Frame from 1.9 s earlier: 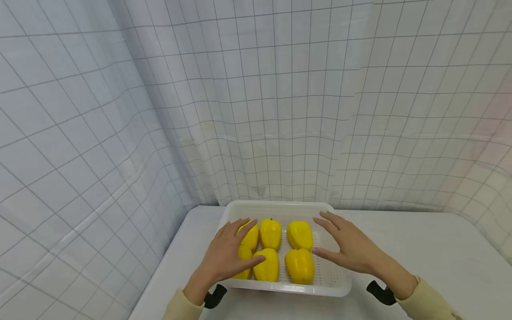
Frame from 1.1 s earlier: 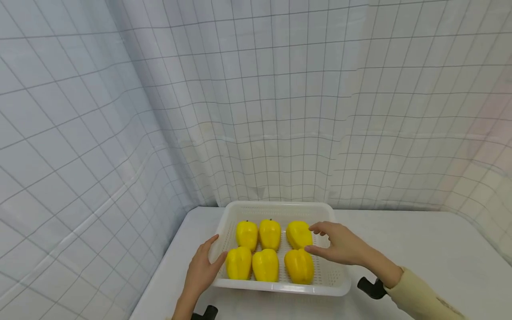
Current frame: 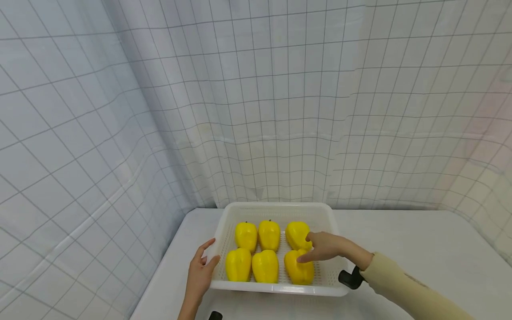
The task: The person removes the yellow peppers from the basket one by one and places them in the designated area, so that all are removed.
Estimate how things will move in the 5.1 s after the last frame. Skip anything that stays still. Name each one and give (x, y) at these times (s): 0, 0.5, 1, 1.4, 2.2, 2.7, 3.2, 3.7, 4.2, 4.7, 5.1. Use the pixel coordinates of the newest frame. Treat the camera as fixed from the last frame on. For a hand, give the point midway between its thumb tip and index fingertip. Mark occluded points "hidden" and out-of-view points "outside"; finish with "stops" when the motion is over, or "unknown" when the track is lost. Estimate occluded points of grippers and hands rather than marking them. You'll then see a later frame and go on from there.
yellow bell pepper: (299, 267) (299, 267) (299, 267) (299, 267) (300, 268) (301, 268) (301, 268) (300, 267) (294, 263) (292, 263) (293, 251)
right hand: (294, 251) (292, 259) (290, 260) (289, 262) (287, 261) (287, 261) (287, 261) (287, 258) (287, 254) (285, 253) (286, 243)

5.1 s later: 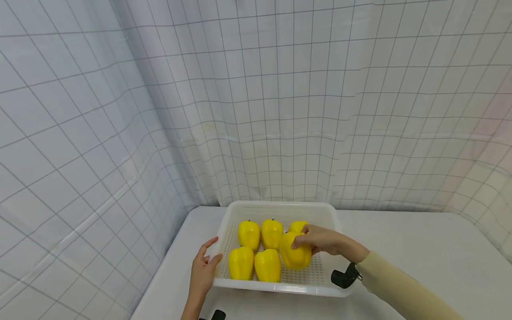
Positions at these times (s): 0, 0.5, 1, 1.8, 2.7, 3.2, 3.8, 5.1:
yellow bell pepper: (295, 251) (297, 249) (306, 236) (327, 229) (355, 220) (361, 224) (359, 227) (357, 225)
right hand: (288, 242) (290, 240) (302, 230) (321, 222) (348, 210) (353, 216) (351, 218) (349, 216)

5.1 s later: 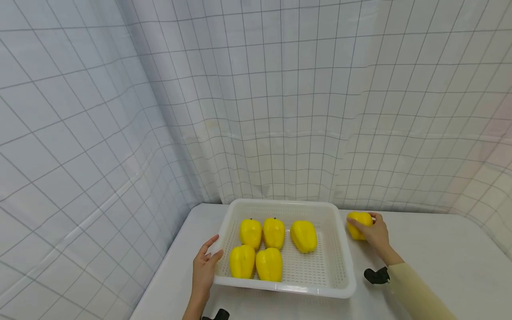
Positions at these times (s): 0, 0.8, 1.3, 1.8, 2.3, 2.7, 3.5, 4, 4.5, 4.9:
right hand: (352, 216) (356, 218) (357, 218) (358, 218) (362, 210) (357, 203) (318, 203) (296, 211) (291, 216) (290, 220)

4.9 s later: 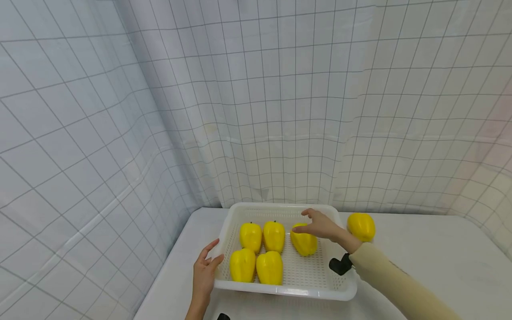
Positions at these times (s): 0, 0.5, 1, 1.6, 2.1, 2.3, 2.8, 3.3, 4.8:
yellow bell pepper: (304, 240) (304, 240) (304, 239) (304, 239) (304, 239) (305, 240) (304, 239) (303, 241) (301, 228)
right hand: (290, 222) (291, 226) (292, 229) (291, 233) (292, 233) (292, 234) (293, 235) (292, 235) (292, 220)

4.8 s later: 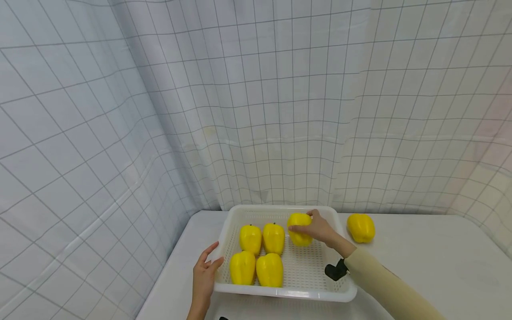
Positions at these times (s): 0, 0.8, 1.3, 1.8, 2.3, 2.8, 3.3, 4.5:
yellow bell pepper: (301, 229) (301, 218) (307, 213) (318, 209) (333, 207) (351, 207) (372, 208) (390, 225)
right hand: (291, 222) (292, 210) (298, 205) (309, 200) (324, 199) (343, 198) (364, 200) (384, 218)

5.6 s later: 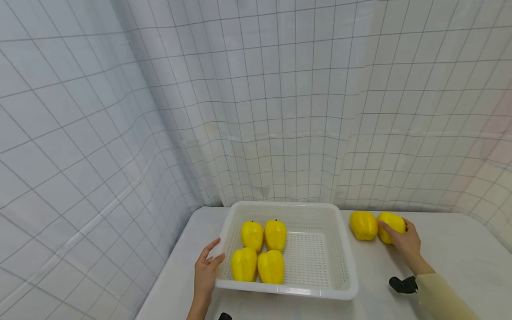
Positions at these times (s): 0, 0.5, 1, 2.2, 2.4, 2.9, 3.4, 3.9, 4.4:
right hand: (386, 221) (387, 221) (388, 222) (387, 215) (376, 213) (344, 216) (308, 230) (281, 240) (266, 250)

